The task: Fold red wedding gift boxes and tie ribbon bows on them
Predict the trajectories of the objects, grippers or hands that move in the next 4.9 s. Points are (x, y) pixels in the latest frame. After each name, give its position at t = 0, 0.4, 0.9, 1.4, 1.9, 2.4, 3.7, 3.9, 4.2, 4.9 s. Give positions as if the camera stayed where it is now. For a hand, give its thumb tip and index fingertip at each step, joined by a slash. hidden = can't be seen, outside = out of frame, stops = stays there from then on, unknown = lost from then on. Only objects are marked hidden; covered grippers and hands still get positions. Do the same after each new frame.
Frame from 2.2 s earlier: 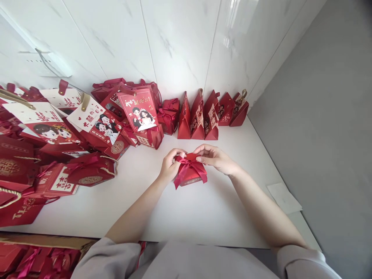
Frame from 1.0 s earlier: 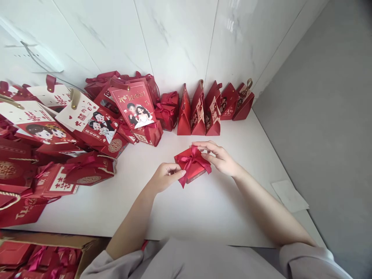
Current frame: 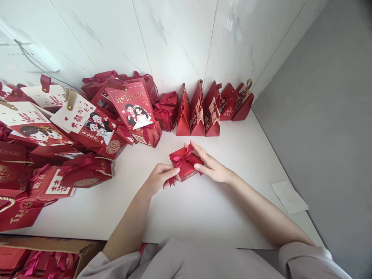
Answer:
left hand: (180, 168)/(179, 181) (185, 174)/(183, 188) (187, 178)/(185, 188) (169, 156)/(168, 160) (175, 164)/(176, 153) (176, 164)/(174, 163) (168, 159)/(169, 157) (168, 158)/(169, 157) (169, 158)/(170, 157) (171, 159)/(173, 157)
right hand: (194, 166)/(192, 140) (194, 165)/(193, 140) (194, 166)/(191, 141) (196, 166)/(189, 144) (204, 153)/(201, 151) (199, 178)/(202, 187) (196, 179)/(196, 186) (198, 178)/(196, 184) (201, 176)/(197, 182) (210, 173)/(210, 180)

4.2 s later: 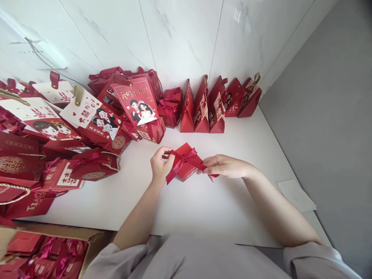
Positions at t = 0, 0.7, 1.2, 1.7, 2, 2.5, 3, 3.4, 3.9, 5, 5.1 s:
left hand: (173, 154)/(173, 153) (175, 154)/(177, 152) (176, 160)/(177, 156) (177, 156)/(178, 153) (180, 156)/(177, 161) (181, 158)/(177, 166) (182, 158)/(174, 165) (181, 158)/(173, 165) (170, 160)/(168, 163) (177, 176)/(172, 182) (176, 179)/(173, 185)
right hand: (204, 172)/(200, 178) (213, 168)/(214, 176) (203, 149)/(196, 145) (200, 152)/(192, 144) (193, 153)/(194, 154) (196, 161)/(200, 166) (195, 156)/(200, 166) (196, 157)/(203, 166) (195, 158)/(197, 165) (195, 155)/(201, 164) (195, 154)/(199, 163)

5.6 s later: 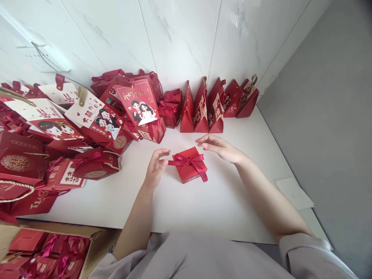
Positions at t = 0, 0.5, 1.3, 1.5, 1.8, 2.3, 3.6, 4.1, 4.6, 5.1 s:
left hand: (166, 160)/(168, 152) (180, 155)/(178, 156) (179, 157)/(175, 162) (178, 156)/(175, 162) (179, 155)/(174, 162) (180, 153)/(174, 160) (178, 151)/(177, 159) (181, 154)/(176, 161) (179, 151)/(180, 161) (179, 153)/(184, 157)
right hand: (203, 144)/(199, 143) (209, 165)/(208, 177) (202, 176)/(201, 182) (199, 173)/(197, 179) (197, 176)/(198, 181) (200, 175)/(202, 180) (217, 156)/(217, 161) (220, 154)/(219, 160) (223, 158)/(220, 157) (175, 183)/(172, 173)

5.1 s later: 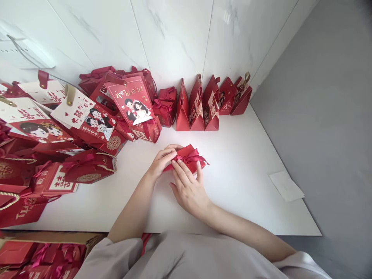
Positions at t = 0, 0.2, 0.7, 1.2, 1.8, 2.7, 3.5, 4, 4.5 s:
red gift box with ribbon bow: (187, 160) (185, 162) (183, 165) (185, 166) (189, 165) (191, 166) (192, 167) (193, 168) (192, 163)
left hand: (176, 152)/(181, 156) (176, 150)/(182, 153) (168, 148)/(168, 149) (173, 167)/(170, 176) (179, 166)/(175, 173) (179, 165)/(175, 172) (184, 168)/(176, 176) (178, 187)/(175, 177) (190, 180)/(185, 153)
right hand: (173, 183)/(170, 172) (178, 186)/(171, 178) (196, 172)/(191, 170) (192, 159)/(192, 155) (193, 156)/(196, 162) (193, 153)/(196, 161) (192, 154)/(197, 162) (198, 145)/(197, 152) (205, 142)/(192, 143)

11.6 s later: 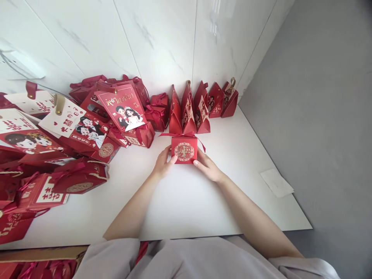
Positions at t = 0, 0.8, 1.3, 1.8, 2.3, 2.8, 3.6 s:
red gift box with ribbon bow: (184, 150) (192, 147) (185, 153) (177, 151) (178, 150) (180, 149) (165, 148)
left hand: (177, 156)/(177, 146) (178, 153)/(184, 150) (172, 154)/(181, 148) (162, 149)/(177, 147) (165, 150)/(187, 155) (163, 149)/(187, 154) (165, 153)/(181, 151)
right hand: (193, 162)/(191, 143) (197, 161)/(203, 140) (195, 165)/(197, 144) (199, 162)/(199, 143) (206, 160)/(193, 148) (203, 162)/(192, 149) (199, 166)/(188, 154)

